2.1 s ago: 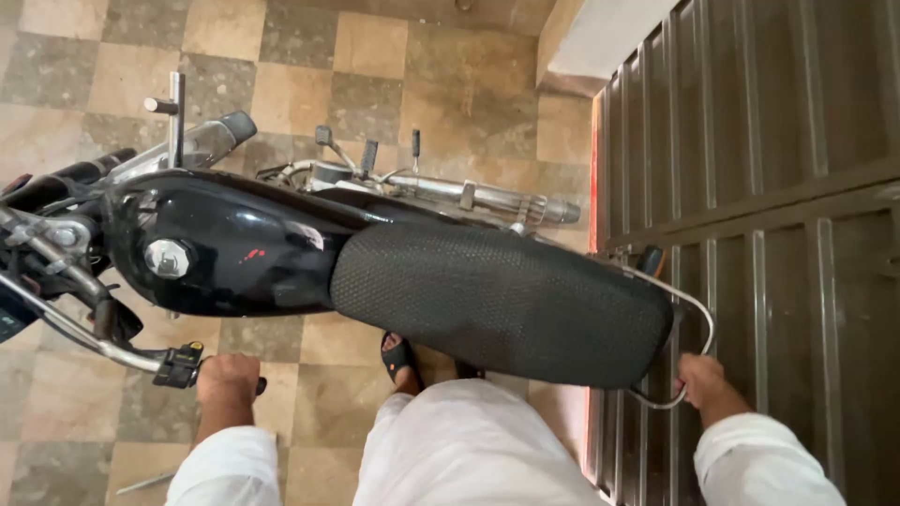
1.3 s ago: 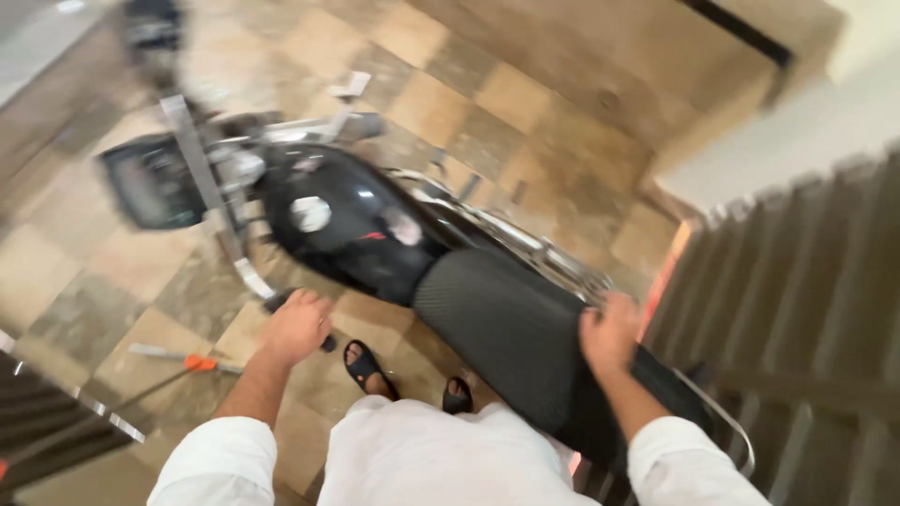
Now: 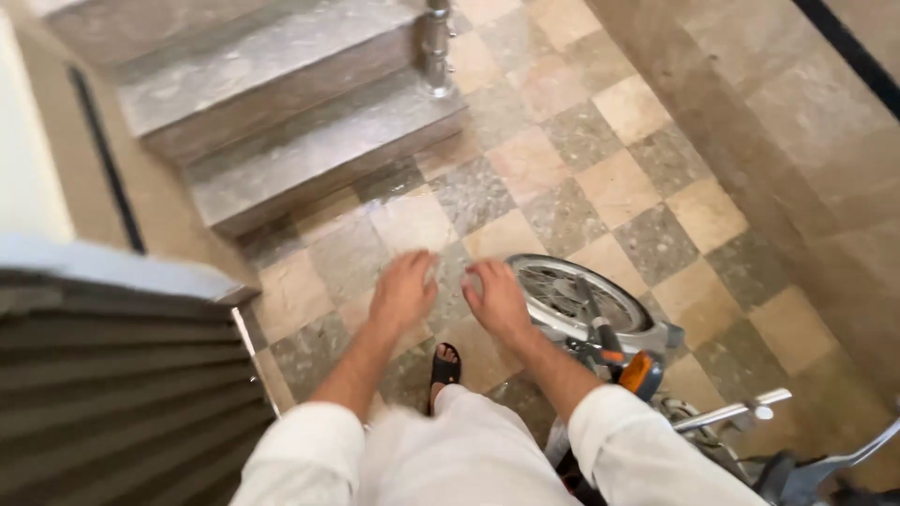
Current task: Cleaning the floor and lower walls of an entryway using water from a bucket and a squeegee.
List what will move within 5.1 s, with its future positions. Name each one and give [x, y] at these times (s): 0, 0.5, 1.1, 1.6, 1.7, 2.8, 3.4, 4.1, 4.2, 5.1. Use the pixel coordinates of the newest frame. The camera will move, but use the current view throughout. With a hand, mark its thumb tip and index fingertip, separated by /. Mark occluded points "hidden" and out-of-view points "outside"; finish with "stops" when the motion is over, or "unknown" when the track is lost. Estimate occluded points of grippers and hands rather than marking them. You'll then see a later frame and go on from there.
left hand: [431, 287]/[434, 258] [452, 69]/[459, 48] outside outside outside outside outside outside outside outside
right hand: [465, 284]/[470, 271] [507, 88]/[517, 80] outside outside outside outside outside outside outside outside

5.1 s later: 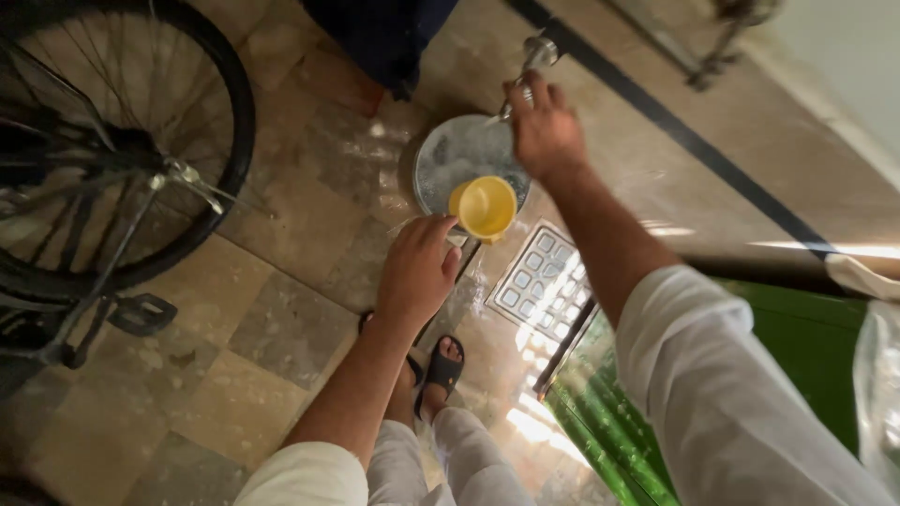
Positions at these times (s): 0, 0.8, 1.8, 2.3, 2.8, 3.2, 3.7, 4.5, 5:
grey bucket: [468, 171] [468, 171] [478, 184] [437, 233] [388, 309] [352, 359] [312, 493] outside outside
left hand: [456, 250]/[451, 217] [400, 219]/[398, 190] [424, 168]/[417, 158] [380, 250]/[372, 245] [326, 371]/[316, 366] [316, 480]/[301, 477] outside outside outside
right hand: [516, 115]/[511, 79] [524, 93]/[547, 98] [527, 206]/[525, 207] [491, 215]/[489, 216] [435, 249]/[439, 242] [370, 283]/[369, 264] [254, 437]/[262, 416] outside outside

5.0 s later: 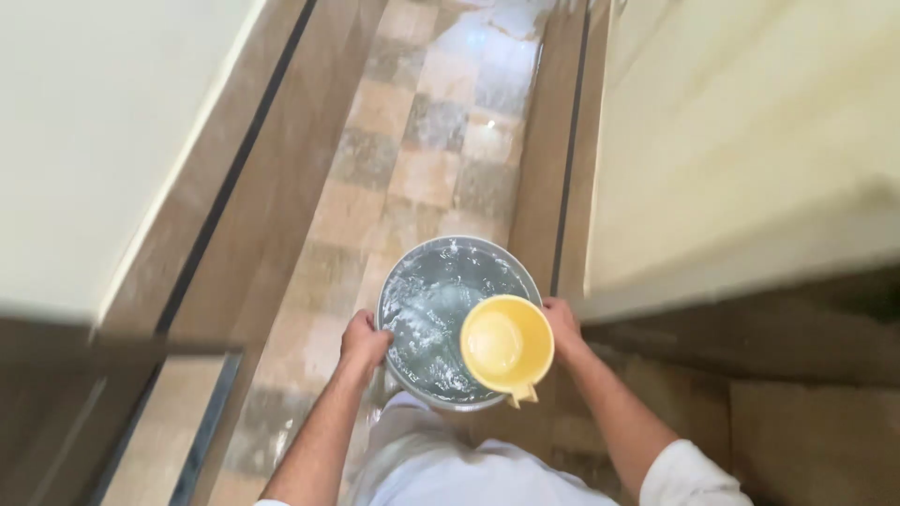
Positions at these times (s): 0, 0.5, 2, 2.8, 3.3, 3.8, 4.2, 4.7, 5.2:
grey bucket: [458, 320] [461, 103] outside outside outside outside outside stops
yellow plastic mug: [506, 343] [506, 343] [506, 343] [506, 343] outside outside outside outside outside
left hand: [391, 348]/[381, 337] [402, 94]/[399, 91] outside outside outside outside outside stops
right hand: [530, 319]/[539, 320] [525, 86]/[524, 97] outside outside outside outside outside outside outside

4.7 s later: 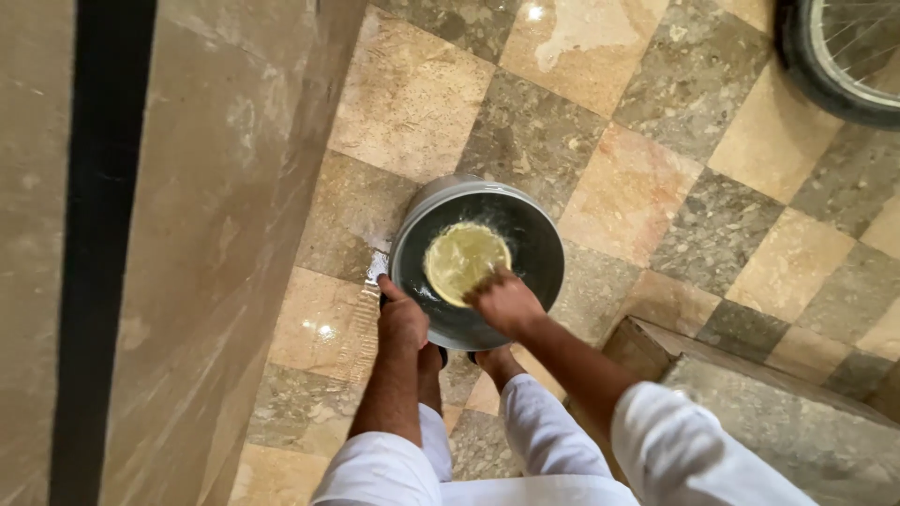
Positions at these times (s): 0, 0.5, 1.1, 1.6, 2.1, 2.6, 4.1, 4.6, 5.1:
yellow plastic mug: [467, 263] [446, 233] [467, 239] [473, 269] [501, 284] outside hidden hidden hidden
left hand: [408, 308]/[377, 278] [405, 304]/[384, 281] [403, 293]/[394, 292] [399, 295]/[382, 281] [396, 321]/[378, 300] outside outside outside unknown
right hand: [482, 310]/[477, 301] [451, 261]/[447, 237] [467, 299]/[478, 292] [466, 306]/[466, 293] [517, 342]/[506, 325] outside unknown

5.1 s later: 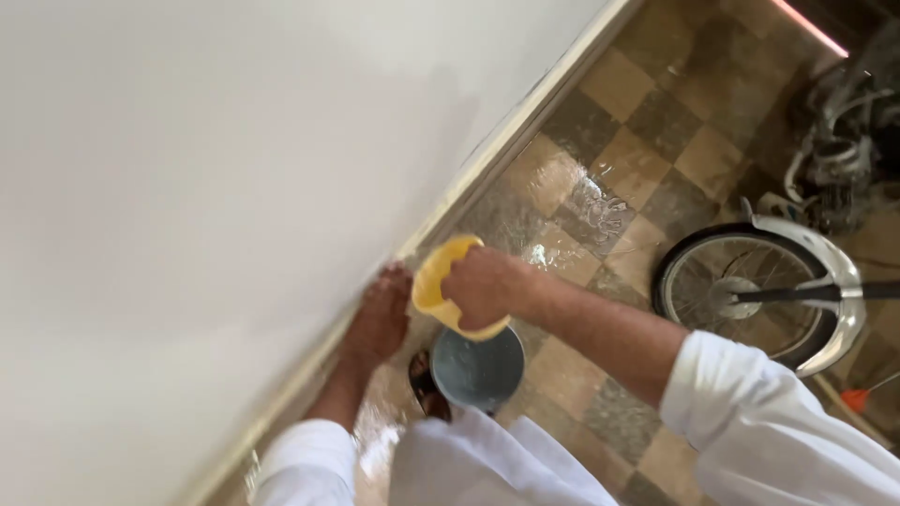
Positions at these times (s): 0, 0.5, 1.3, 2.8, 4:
yellow plastic mug: [457, 285] [489, 232] [598, 102] outside [605, 116]
left hand: [398, 303]/[402, 266] [457, 237]/[464, 202] [563, 131]/[563, 88] [629, 48]/[629, 9] [551, 173]/[531, 144]
right hand: [464, 311]/[459, 293] [497, 265]/[496, 252] [599, 130]/[598, 115] [688, 3]/outside [626, 145]/[617, 138]

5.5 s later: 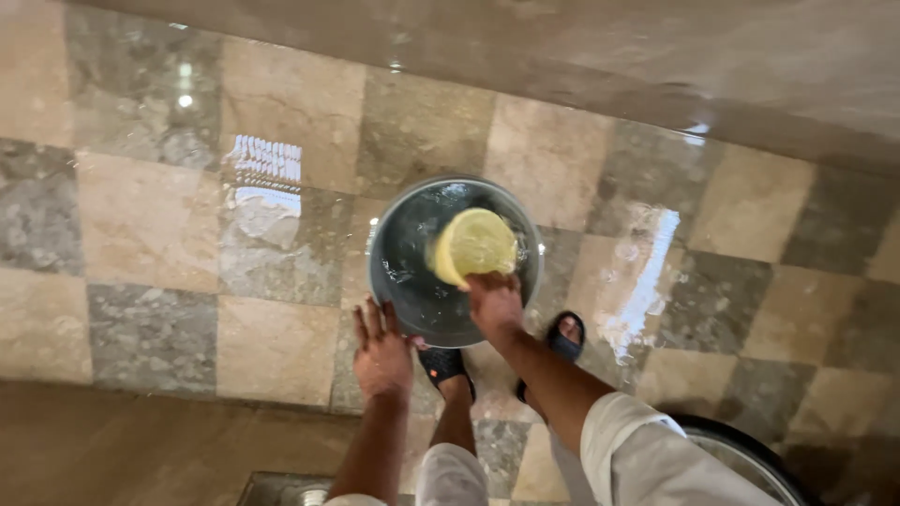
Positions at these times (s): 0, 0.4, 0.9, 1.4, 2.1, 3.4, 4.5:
yellow plastic mug: [475, 249] [554, 320] outside outside outside outside outside
left hand: [421, 342]/[388, 300] [421, 362]/[410, 328] [570, 430]/[586, 375] outside outside outside outside
right hand: [476, 293]/[473, 283] [568, 389]/[557, 375] outside outside outside outside outside

